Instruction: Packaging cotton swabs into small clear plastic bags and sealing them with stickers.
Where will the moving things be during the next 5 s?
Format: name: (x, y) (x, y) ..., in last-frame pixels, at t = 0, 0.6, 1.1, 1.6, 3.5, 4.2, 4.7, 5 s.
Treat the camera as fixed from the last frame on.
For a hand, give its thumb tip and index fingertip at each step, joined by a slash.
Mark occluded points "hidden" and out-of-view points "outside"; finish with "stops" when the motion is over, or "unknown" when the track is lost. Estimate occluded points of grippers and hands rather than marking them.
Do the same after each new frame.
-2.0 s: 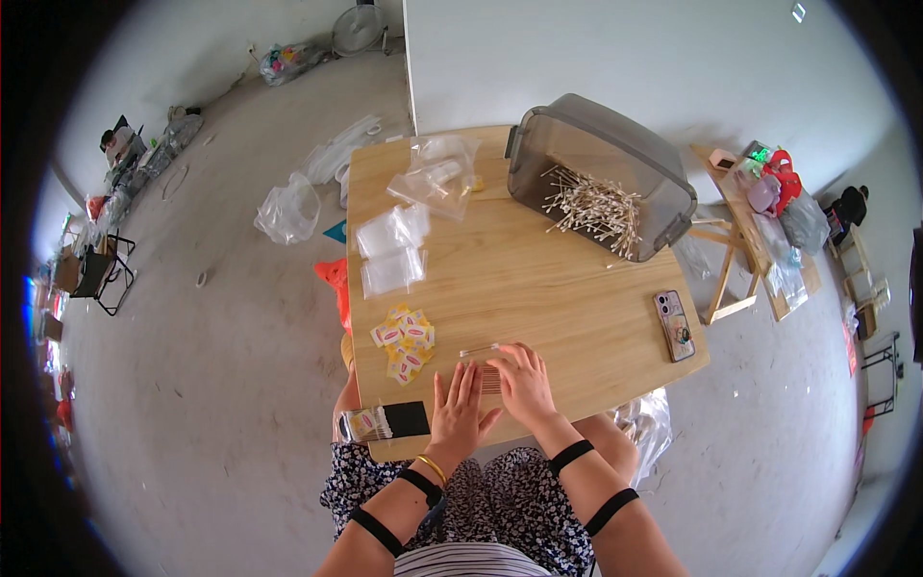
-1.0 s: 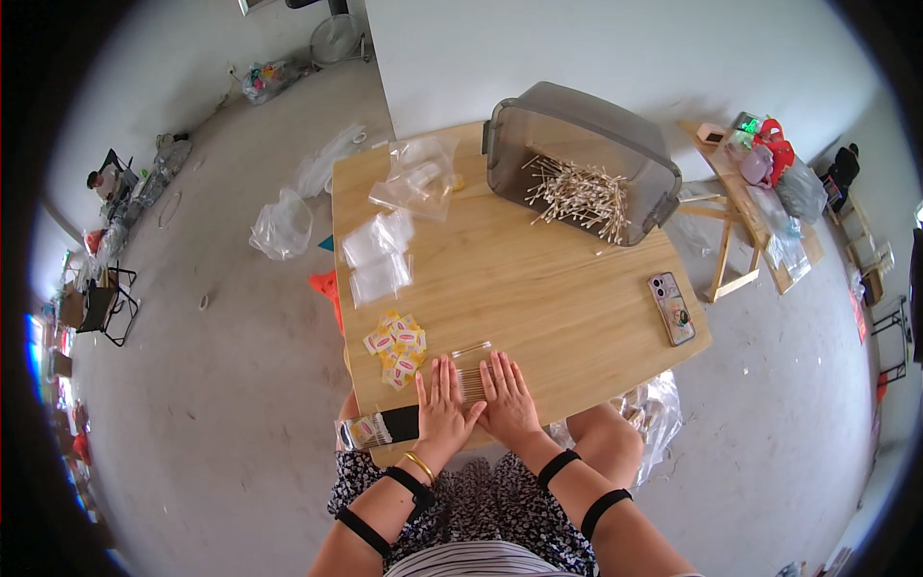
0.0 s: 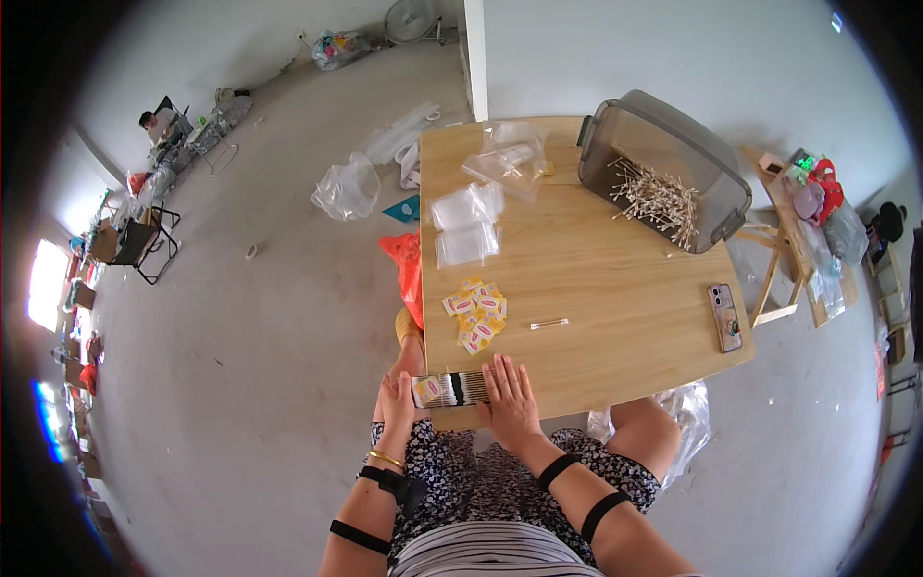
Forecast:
bunch of cotton swabs: hidden hidden hidden hidden hidden (600, 264) (584, 303) (576, 306)
left hand: (404, 371)/(389, 374) (409, 363)/(417, 375) (416, 367)/(421, 361) (420, 363)/(421, 358) (556, 366)/(546, 327) (554, 366)/(543, 325) (555, 360)/(548, 318) (557, 359)/(549, 316)
right hand: (480, 403)/(489, 364) (478, 403)/(487, 365) (473, 406)/(479, 367) (450, 411)/(469, 366) (639, 240)/(641, 229) (593, 269)/(592, 261) (611, 304)/(609, 286) (597, 299)/(596, 290)

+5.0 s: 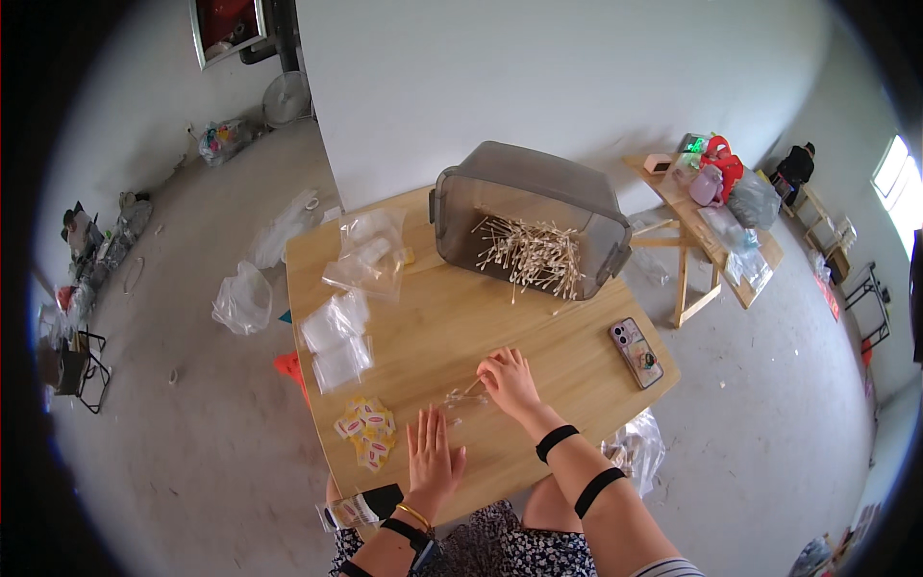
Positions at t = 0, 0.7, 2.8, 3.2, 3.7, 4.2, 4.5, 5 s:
bunch of cotton swabs: (466, 392) (466, 401) (458, 426) stops
left hand: (461, 450)/(438, 412) (458, 458)/(446, 426) (463, 446)/(449, 409) (469, 454)/(461, 420) (467, 448)/(460, 416) stops
right hand: (485, 379)/(481, 371) (491, 382)/(490, 381) (513, 299)/(506, 285) (504, 285)/(500, 279) (530, 296)/(518, 276) (482, 311)/(482, 305) (476, 319)/(474, 315) (451, 353)/(449, 343)

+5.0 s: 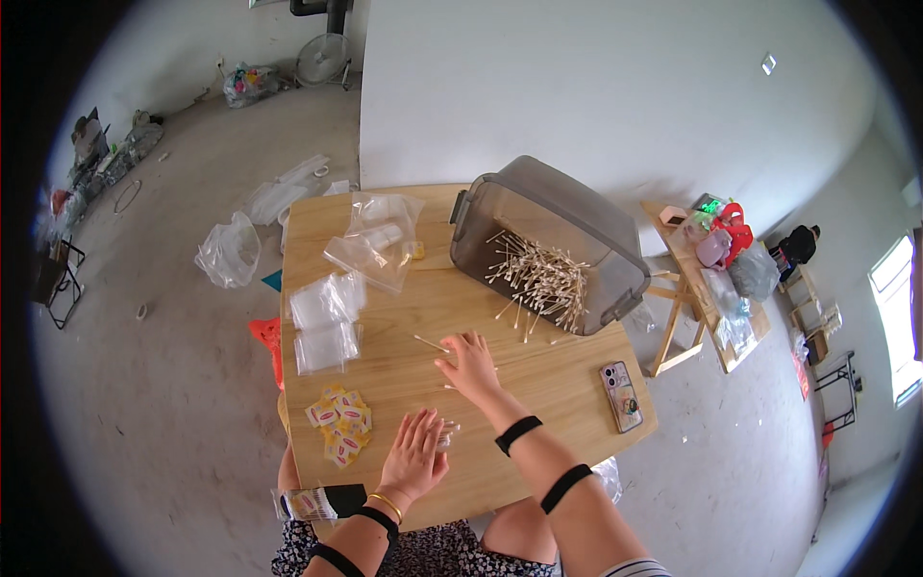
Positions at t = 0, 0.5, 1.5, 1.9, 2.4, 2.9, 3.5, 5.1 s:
bunch of cotton swabs: (446, 433) (447, 432) (440, 429) (437, 438) (434, 446) (430, 453) (429, 433) hidden
left hand: (443, 455)/(441, 421) (442, 455)/(438, 420) (446, 456)/(436, 415) (446, 459)/(427, 412) (438, 480)/(430, 434) (434, 481)/(430, 433) (440, 460)/(429, 409) unknown
right hand: (446, 357)/(447, 347) (491, 371)/(494, 368) (458, 415)/(452, 399) (468, 444)/(494, 416) (463, 442)/(490, 414) stops

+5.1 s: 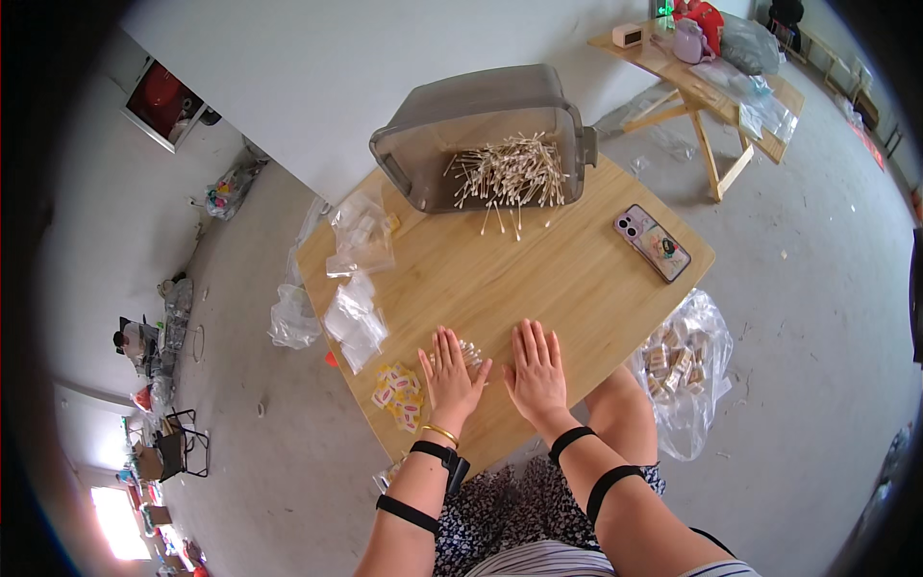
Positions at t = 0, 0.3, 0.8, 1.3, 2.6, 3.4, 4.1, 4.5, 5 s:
small clear plastic bag with label: (389, 476) (389, 476) (389, 476) (389, 476) (389, 476) (389, 476) (411, 472) (422, 463) (420, 465)
bunch of cotton swabs: hidden (470, 361) (470, 365) (466, 372) (480, 368) (472, 378) (463, 432) (446, 447) (430, 458)
right hand: (506, 367)/(520, 328) (506, 366)/(520, 327) (507, 365)/(520, 326) (472, 395)/(471, 347) (502, 375)/(497, 349) (479, 399)/(472, 352) (471, 440)/(457, 400) (458, 457)/(441, 424) (440, 473)/(423, 438)

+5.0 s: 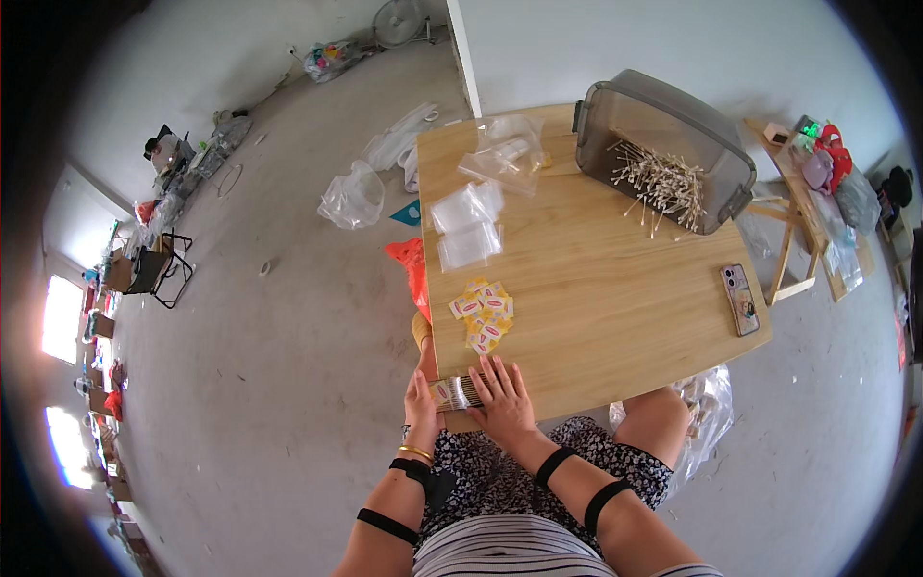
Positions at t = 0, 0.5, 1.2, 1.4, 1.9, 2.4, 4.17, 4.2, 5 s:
left hand: (417, 372)/(428, 368) (418, 372)/(435, 370) (416, 373)/(424, 386) (417, 374)/(428, 384) (421, 373)/(431, 380) (424, 377)/(426, 377) (438, 375)/(443, 382) (444, 374)/(448, 382) (450, 379)/(448, 379)

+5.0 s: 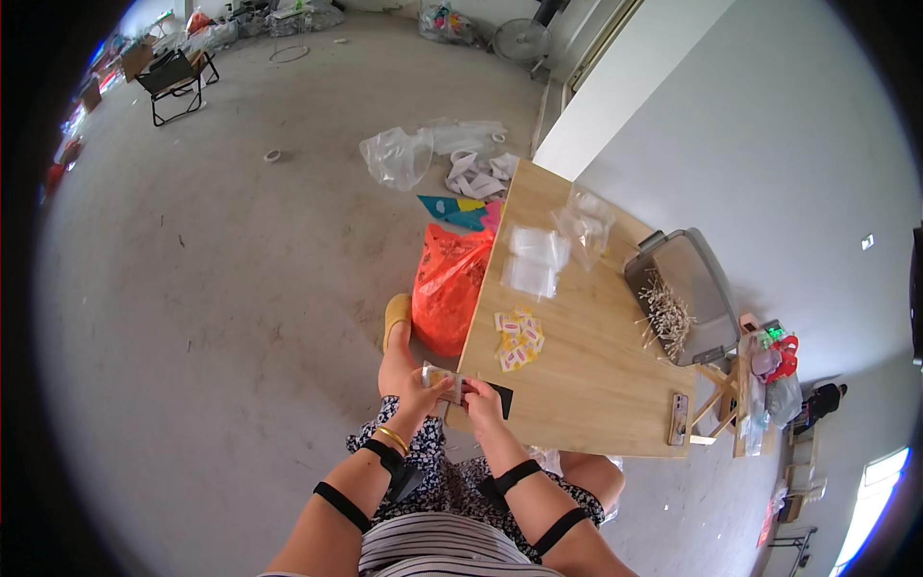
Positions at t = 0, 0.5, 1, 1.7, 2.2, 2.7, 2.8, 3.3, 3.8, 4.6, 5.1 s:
small clear plastic bag with label: (441, 382) (435, 382) (426, 391) (534, 454) (565, 479) (577, 478) (569, 462) (574, 487) (564, 495) (551, 505) (554, 516)
left hand: (452, 375)/(444, 375) (440, 375)/(436, 374) (419, 407)/(422, 394) (533, 459)/(521, 442) (560, 483)/(557, 465) (571, 491)/(575, 468) (573, 486)/(578, 463) (569, 497)/(574, 471) (564, 503)/(564, 483) (550, 512)/(556, 485) (551, 515)/(561, 495)
right hand: (465, 394)/(460, 377) (453, 392)/(448, 378) (445, 376)/(447, 376) (561, 469)/(570, 461) (587, 493)/(596, 482) (600, 482)/(610, 475) (615, 478)/(623, 470) (598, 503)/(604, 494) (578, 512)/(579, 505) (570, 521)/(570, 511) (565, 535)/(563, 527)

